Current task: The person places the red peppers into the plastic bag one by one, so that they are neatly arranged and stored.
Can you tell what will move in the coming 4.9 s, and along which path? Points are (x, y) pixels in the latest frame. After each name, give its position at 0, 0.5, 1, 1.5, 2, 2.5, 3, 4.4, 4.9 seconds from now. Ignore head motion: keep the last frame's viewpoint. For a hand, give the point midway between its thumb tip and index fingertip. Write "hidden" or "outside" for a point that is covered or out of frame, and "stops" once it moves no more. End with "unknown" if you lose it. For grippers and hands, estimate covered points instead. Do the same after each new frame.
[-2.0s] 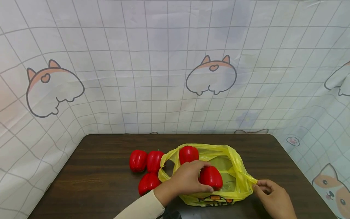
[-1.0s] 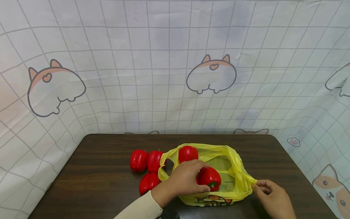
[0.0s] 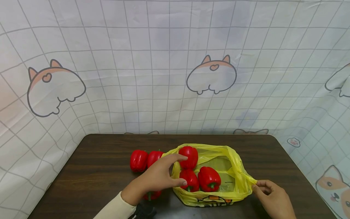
red bell pepper: (139, 161) (139, 161) (139, 161) (139, 161) (139, 161) (139, 161) (139, 160) (139, 150) (147, 147)
left hand: (186, 168) (171, 164) (157, 161) (145, 159) (138, 157) (138, 156) (138, 157) (137, 149) (145, 146)

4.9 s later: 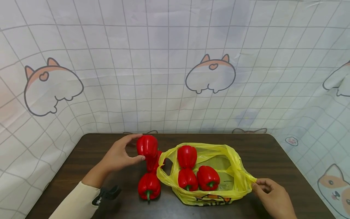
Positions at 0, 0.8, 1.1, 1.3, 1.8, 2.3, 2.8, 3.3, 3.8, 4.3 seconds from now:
red bell pepper: (147, 147) (164, 147) (170, 147) (174, 147) (184, 149) (193, 151) (199, 153) (203, 153) stops
left hand: (145, 145) (160, 145) (166, 146) (170, 146) (180, 147) (189, 148) (196, 149) (200, 150) (202, 150) (203, 151)

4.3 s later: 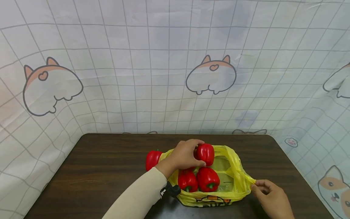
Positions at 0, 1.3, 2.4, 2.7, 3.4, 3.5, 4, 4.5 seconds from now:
left hand: (203, 152) (201, 155) (186, 154) (176, 155) (157, 160) (155, 162) (148, 170) (146, 178)

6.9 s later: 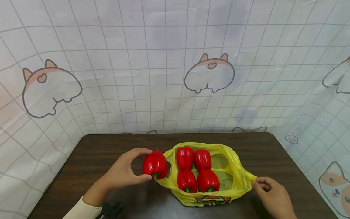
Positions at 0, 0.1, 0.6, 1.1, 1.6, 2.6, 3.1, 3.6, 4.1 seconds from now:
red bell pepper: (155, 165) (158, 165) (172, 165) (188, 165) (200, 166) (214, 167) (221, 168) (226, 169) (229, 171)
left hand: (152, 163) (155, 163) (169, 164) (184, 163) (196, 164) (209, 164) (216, 165) (222, 166) (225, 168)

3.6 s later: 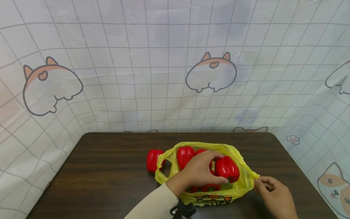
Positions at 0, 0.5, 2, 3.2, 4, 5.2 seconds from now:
red bell pepper: (227, 169) (230, 171) (229, 180) stops
left hand: (223, 166) (226, 168) (228, 176) (183, 156) (154, 152) (154, 158)

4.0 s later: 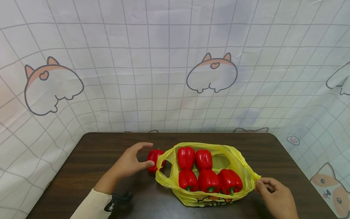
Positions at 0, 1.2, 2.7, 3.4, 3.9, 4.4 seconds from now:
red bell pepper: (155, 159) (155, 161) (165, 149) (185, 152) (198, 155) (208, 158)
left hand: (154, 152) (154, 158) (161, 149) (180, 151) (193, 153) (202, 156)

